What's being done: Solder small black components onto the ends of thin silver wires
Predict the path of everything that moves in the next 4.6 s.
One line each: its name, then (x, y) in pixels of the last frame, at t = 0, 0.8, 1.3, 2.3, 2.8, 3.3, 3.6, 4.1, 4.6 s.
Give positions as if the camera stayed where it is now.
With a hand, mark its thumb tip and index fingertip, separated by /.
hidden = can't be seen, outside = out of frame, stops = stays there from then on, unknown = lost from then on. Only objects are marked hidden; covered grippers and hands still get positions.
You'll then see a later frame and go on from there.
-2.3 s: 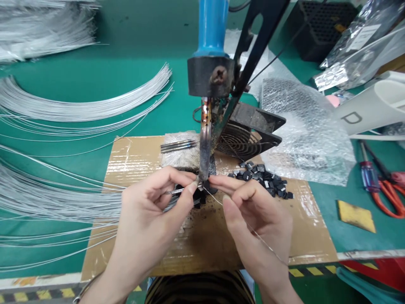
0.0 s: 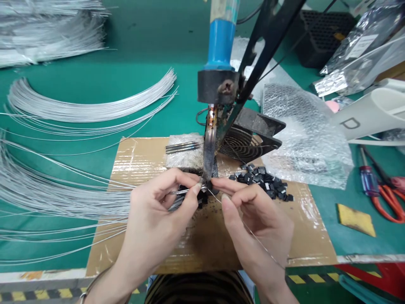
right hand: (224, 199)/(227, 214) (222, 197)/(226, 213) (222, 197)/(224, 211) (221, 198)/(222, 213) (220, 200)/(221, 212) (217, 202)/(219, 211) stops

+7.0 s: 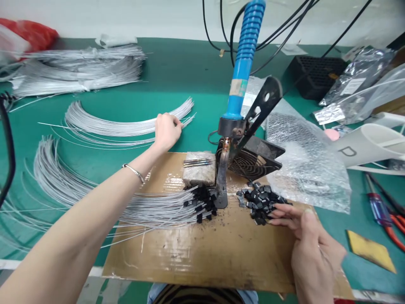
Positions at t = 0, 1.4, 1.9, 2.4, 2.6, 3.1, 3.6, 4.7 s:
thin solder wire: (300, 223) (241, 254) (249, 246) (247, 248) (248, 247) (272, 226) (251, 240) (246, 236)
pair of thin silver wires: (117, 144) (110, 186) (125, 205) (119, 213) (125, 214) (134, 211) stops
left hand: (183, 119)/(178, 113) (187, 227)/(182, 240) unknown
right hand: (306, 210)/(279, 209) (204, 239)/(208, 250) (223, 229)/(224, 244) (224, 229)/(225, 247) (225, 231)/(224, 243) (262, 215)/(251, 225) (230, 222)/(218, 219) (222, 229)/(218, 230)

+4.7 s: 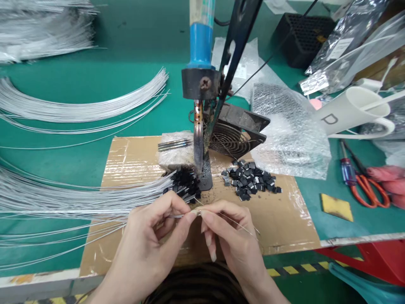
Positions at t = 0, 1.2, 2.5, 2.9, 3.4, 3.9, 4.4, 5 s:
thin solder wire: (228, 217) (229, 219) (227, 218) (228, 215) (227, 218) (263, 217) (268, 217) (271, 221)
left hand: (194, 212)/(189, 226) (193, 210)/(191, 224) (191, 208)/(191, 221) (193, 211)/(190, 222) (193, 210)/(193, 217) (185, 207)/(185, 209) (185, 209)/(186, 213) (186, 205)/(186, 211)
right hand: (204, 214)/(199, 216) (205, 209)/(200, 211) (204, 211)/(200, 214) (204, 212)/(202, 222) (207, 209)/(201, 212) (240, 201)/(236, 200) (247, 200)/(246, 197) (242, 202)/(241, 202)

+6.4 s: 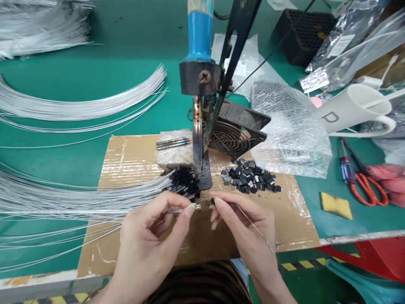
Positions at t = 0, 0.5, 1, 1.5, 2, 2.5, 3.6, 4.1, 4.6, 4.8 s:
thin solder wire: (248, 219) (249, 221) (237, 225) (253, 224) (247, 222) (233, 234) (243, 236) (256, 223) (242, 228) (241, 228)
pair of thin silver wires: (85, 215) (86, 215) (87, 215) (84, 217) (91, 216) (89, 216) (87, 217) (90, 216) (95, 214) (96, 214)
small black component: (213, 202) (211, 205) (222, 194) (222, 204) (206, 205) (198, 206) (216, 204) (215, 207) (206, 214) (206, 214)
left hand: (190, 209)/(189, 215) (191, 210)/(192, 217) (188, 210)/(188, 216) (187, 214)/(189, 221) (195, 214)/(198, 222) (185, 211)/(187, 218) (190, 214)/(191, 220) (193, 215)/(196, 220) (198, 213)/(202, 223) (197, 213)/(200, 222)
right hand: (217, 202)/(210, 198) (214, 200)/(209, 201) (227, 199)/(219, 191) (219, 203)/(222, 203) (209, 205)/(213, 214) (207, 205)/(205, 204) (214, 204)/(216, 205) (214, 203)/(217, 208) (205, 205)/(205, 211) (206, 206)/(205, 211)

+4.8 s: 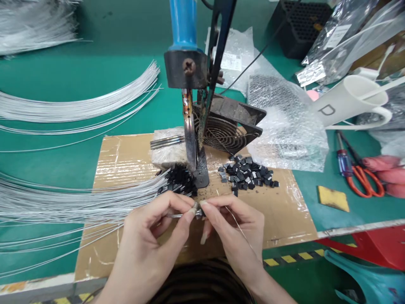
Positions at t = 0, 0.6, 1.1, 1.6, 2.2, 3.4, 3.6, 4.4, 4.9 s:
thin solder wire: (238, 225) (232, 219) (232, 219) (231, 211) (232, 210) (232, 212) stops
pair of thin silver wires: (86, 217) (85, 210) (80, 200) (74, 192) (75, 189) (70, 191) stops
small black component: (202, 212) (202, 200) (197, 185) (194, 178) stops
left hand: (194, 211)/(197, 221) (191, 200)/(193, 210) (185, 189)/(189, 196) (184, 182)/(187, 186) stops
right hand: (202, 204)/(201, 210) (230, 202)/(222, 181) (214, 198)/(217, 210) (209, 191)/(215, 202) (209, 188)/(216, 201) (209, 189)/(216, 202) (209, 189)/(216, 201) (208, 190)/(214, 203) (208, 191)/(214, 204)

